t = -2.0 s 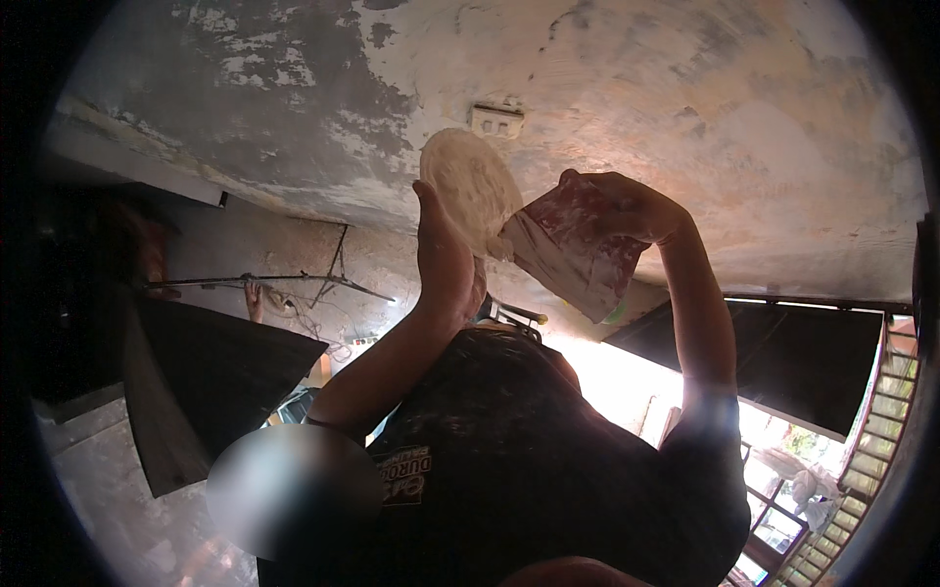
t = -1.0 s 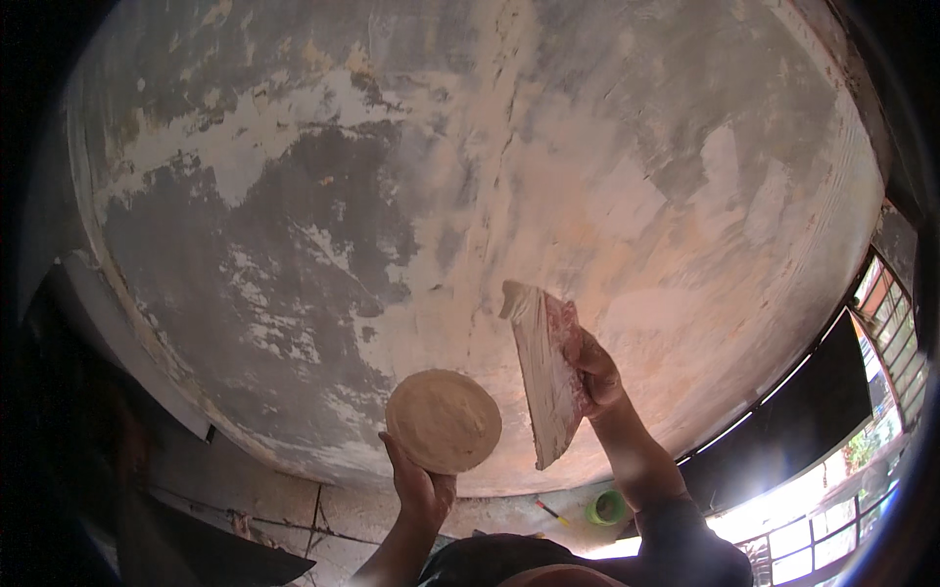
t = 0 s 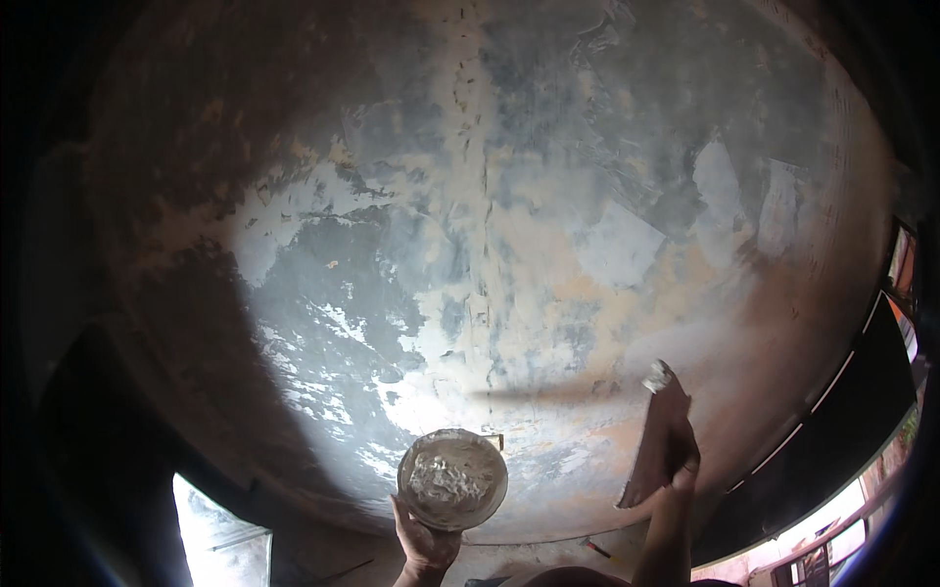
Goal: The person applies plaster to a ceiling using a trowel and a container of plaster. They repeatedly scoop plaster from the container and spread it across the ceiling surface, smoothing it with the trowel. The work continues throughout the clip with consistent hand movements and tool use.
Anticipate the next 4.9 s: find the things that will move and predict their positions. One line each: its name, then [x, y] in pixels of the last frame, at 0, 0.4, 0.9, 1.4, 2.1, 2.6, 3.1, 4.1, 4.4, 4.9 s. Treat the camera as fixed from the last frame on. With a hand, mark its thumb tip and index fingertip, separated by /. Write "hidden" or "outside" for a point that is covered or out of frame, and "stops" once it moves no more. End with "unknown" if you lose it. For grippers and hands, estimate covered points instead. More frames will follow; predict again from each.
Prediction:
round dish of plaster: [452, 480] [449, 480] [439, 492] [423, 511] [430, 517] [413, 523] [388, 534] stops
red plaster scraper: [660, 436] [669, 445] [623, 421] [601, 426] [599, 424] [591, 424] [561, 386] [522, 350] [531, 328] [486, 321]
left hand: [392, 496]/[427, 471] [392, 495]/[419, 471] [385, 512]/[410, 488] [376, 531]/[399, 509] [379, 534]/[406, 513] [373, 543]/[389, 522] [354, 551]/[366, 533] unknown
right hand: [683, 449]/[678, 419] [681, 450]/[672, 429] [658, 416]/[635, 387] [617, 435]/[626, 411] [615, 430]/[617, 426] [599, 430]/[595, 425] [562, 403]/[565, 395] [519, 369]/[533, 336] [526, 350]/[541, 319] [495, 356]/[500, 326]

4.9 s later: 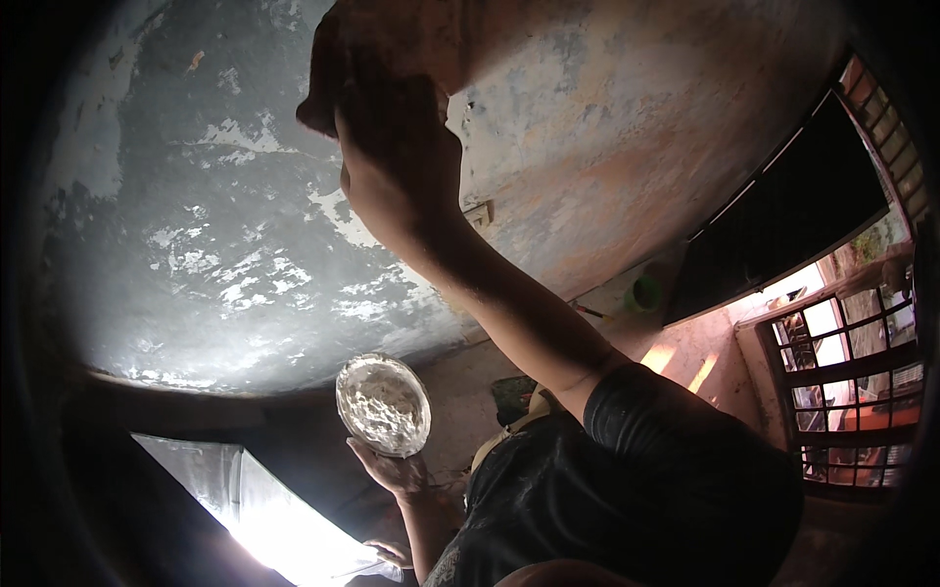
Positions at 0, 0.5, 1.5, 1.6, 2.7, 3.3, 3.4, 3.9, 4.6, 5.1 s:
round dish of plaster: [383, 405] [383, 406] [400, 403] [401, 403] [392, 407] [393, 406] [395, 405] [405, 391] [416, 389] [406, 400]
red plaster scraper: [329, 76] [409, 43] [327, 140] [398, 142] [271, 115] [206, 110] [200, 133] [566, 106] [571, 98] [495, 171]
left hand: [350, 443]/[361, 411] [349, 443]/[358, 411] [361, 433]/[374, 402] [361, 435]/[373, 404] [353, 440]/[368, 408] [352, 433]/[368, 400] [351, 433]/[367, 400] [363, 429]/[383, 392] [370, 423]/[391, 387] [370, 437]/[382, 403]
right hand: [378, 125]/[358, 70] [437, 84]/[425, 31] [356, 198]/[342, 121] [390, 179]/[381, 93] [305, 170]/[309, 107] [211, 162]/[240, 63] [204, 194]/[219, 85] [595, 90]/[615, 62] [589, 106]/[599, 81] [505, 174]/[511, 156]

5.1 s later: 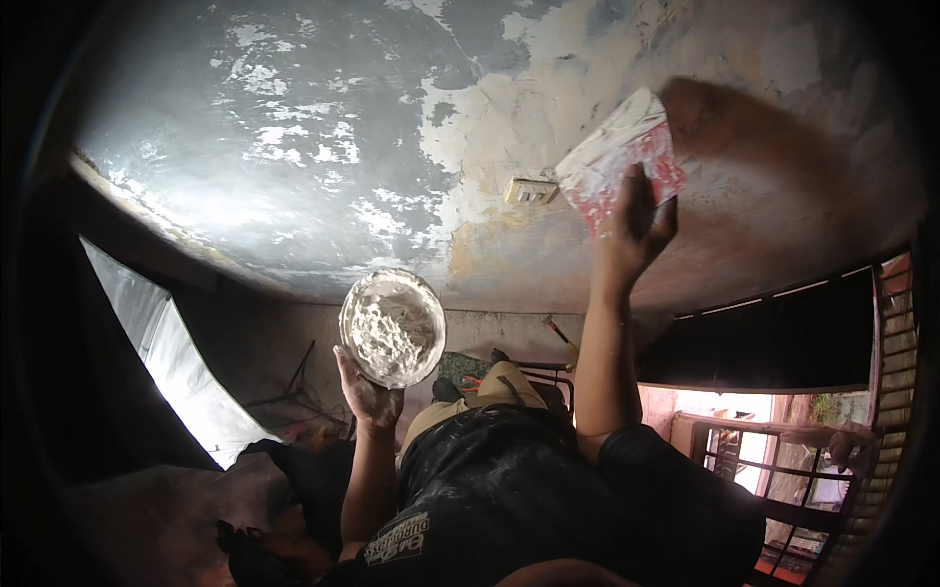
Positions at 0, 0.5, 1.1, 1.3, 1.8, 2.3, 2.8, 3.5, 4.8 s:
round dish of plaster: [392, 327] [368, 354] [348, 369] [355, 371] [354, 363] [356, 356] [360, 357] [350, 367] [344, 370]
red plaster scraper: [620, 164] [523, 155] [420, 169] [510, 149] [457, 154] [409, 120] [517, 146] [511, 155] [479, 137]
left hand: [338, 349]/[365, 320] [321, 376]/[344, 350] [309, 395]/[329, 367] [312, 393]/[334, 367] [311, 384]/[334, 358] [312, 380]/[340, 352] [317, 379]/[340, 354] [313, 393]/[332, 367] [306, 398]/[323, 371]
right hand: [630, 172]/[637, 161] [510, 174]/[533, 144] [407, 197]/[431, 156] [476, 156]/[515, 126] [434, 192]/[470, 143] [402, 179]/[414, 119] [482, 173]/[517, 140] [477, 169]/[506, 139] [451, 155]/[486, 121]

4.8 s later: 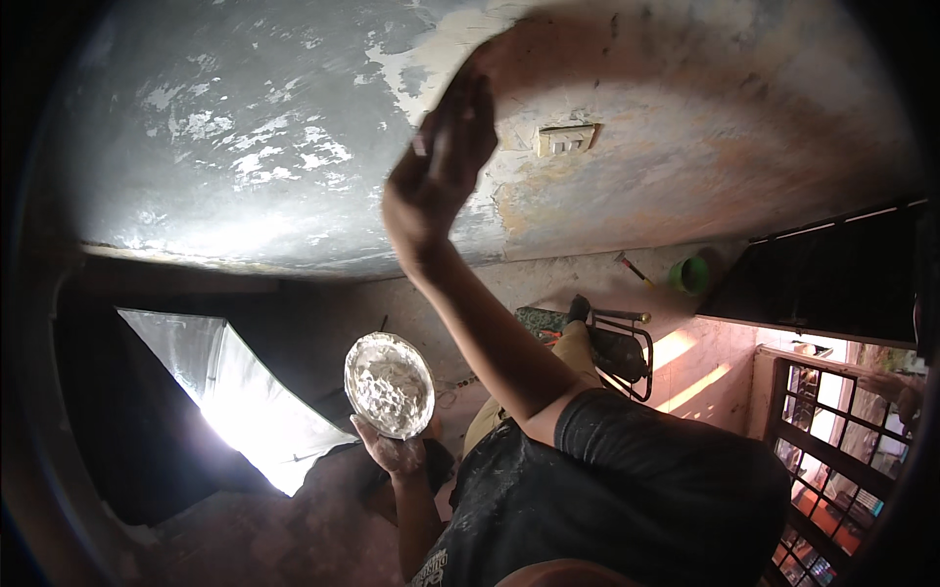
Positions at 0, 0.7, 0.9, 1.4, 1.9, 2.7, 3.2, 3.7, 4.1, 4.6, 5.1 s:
round dish of plaster: [389, 384] [389, 374] [389, 370] [398, 367] [406, 356] [431, 325] [439, 341] [436, 339] [434, 338] [403, 335] [421, 344]
red plaster scraper: [448, 110] [401, 98] [451, 110] [585, 119] [411, 207] [602, 346] [603, 349] [603, 372] [527, 372] [554, 335] [650, 282]
left hand: [354, 420]/[368, 389] [353, 408]/[375, 376] [353, 403]/[378, 370] [358, 401]/[382, 369] [363, 391]/[383, 359] [361, 365]/[393, 322] [365, 378]/[402, 335] unknown
right hand: [421, 144]/[446, 87] [402, 146]/[422, 78] [417, 168]/[444, 79] [555, 139]/[581, 86] [426, 236]/[423, 194] [646, 340]/[629, 289] [640, 330]/[628, 309] [625, 374]/[639, 363] [535, 398]/[533, 390] [572, 354]/[567, 345] [692, 296]/[695, 270]

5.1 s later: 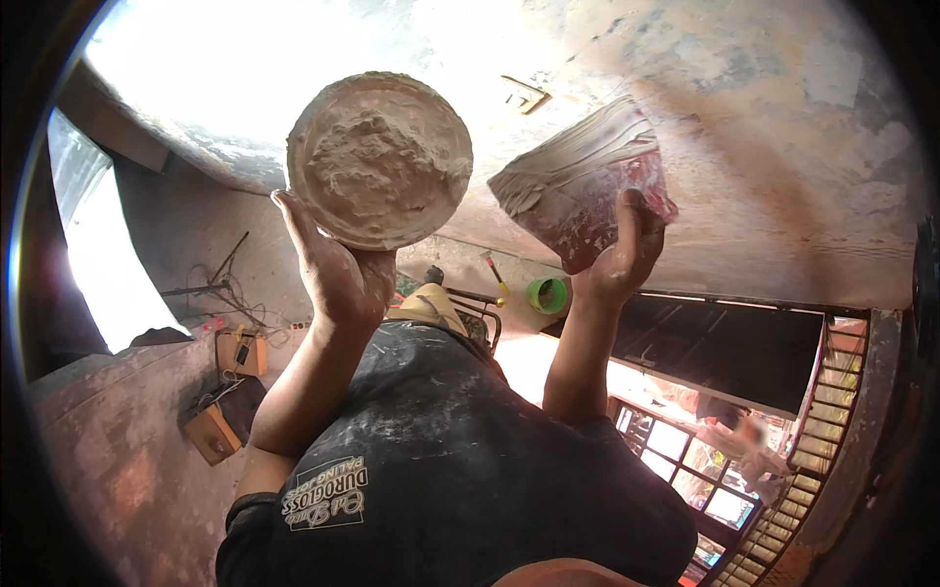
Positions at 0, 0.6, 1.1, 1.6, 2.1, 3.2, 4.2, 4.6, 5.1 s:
round dish of plaster: [379, 160] [396, 168] [387, 162] [387, 180] [387, 185] [286, 210] [244, 222] [260, 236] [255, 216]
red plaster scraper: [585, 183] [553, 195] [528, 220] [507, 241] [483, 267] [483, 116] [495, 57] [519, 104] [546, 65]
left hand: [277, 195]/[331, 156] [289, 198]/[350, 161] [273, 201]/[338, 159] [299, 191]/[352, 162] [340, 178]/[369, 152] [215, 232]/[243, 200] [178, 254]/[203, 227] [195, 260]/[219, 232] [198, 242]/[212, 208]
right hand: [617, 199]/[620, 187] [566, 217]/[602, 209] [545, 238]/[555, 214] [520, 232]/[514, 204] [490, 241]/[478, 218] [505, 136]/[511, 120] [487, 61]/[534, 55] [529, 112]/[529, 111] [541, 62]/[554, 64]

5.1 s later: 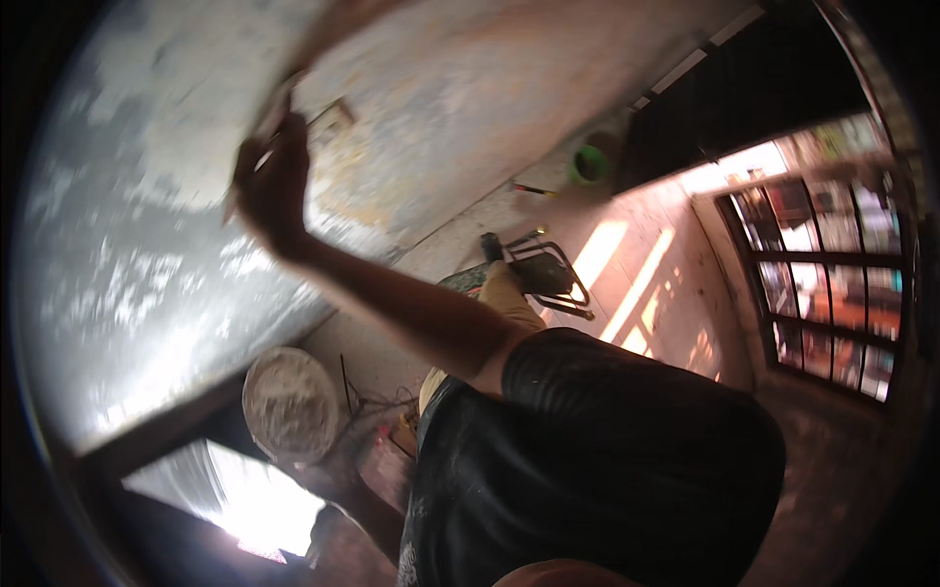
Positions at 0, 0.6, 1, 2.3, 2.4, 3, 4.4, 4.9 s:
red plaster scraper: [264, 132] [276, 202] [324, 203] [293, 217] [301, 203] [253, 147] [275, 89] [271, 124]
left hand: [277, 458]/[267, 428] [315, 437]/[272, 444] [277, 468]/[274, 422] [288, 459]/[286, 422] [289, 459]/[288, 424] [285, 460]/[286, 422] [290, 456]/[290, 418] [285, 454]/[285, 414]
right hand: [256, 140]/[269, 119] [293, 190]/[309, 152] [341, 197]/[346, 170] [286, 224]/[289, 173] [300, 204]/[308, 157] [268, 125]/[276, 100] [263, 118]/[278, 55] [268, 171]/[263, 106]

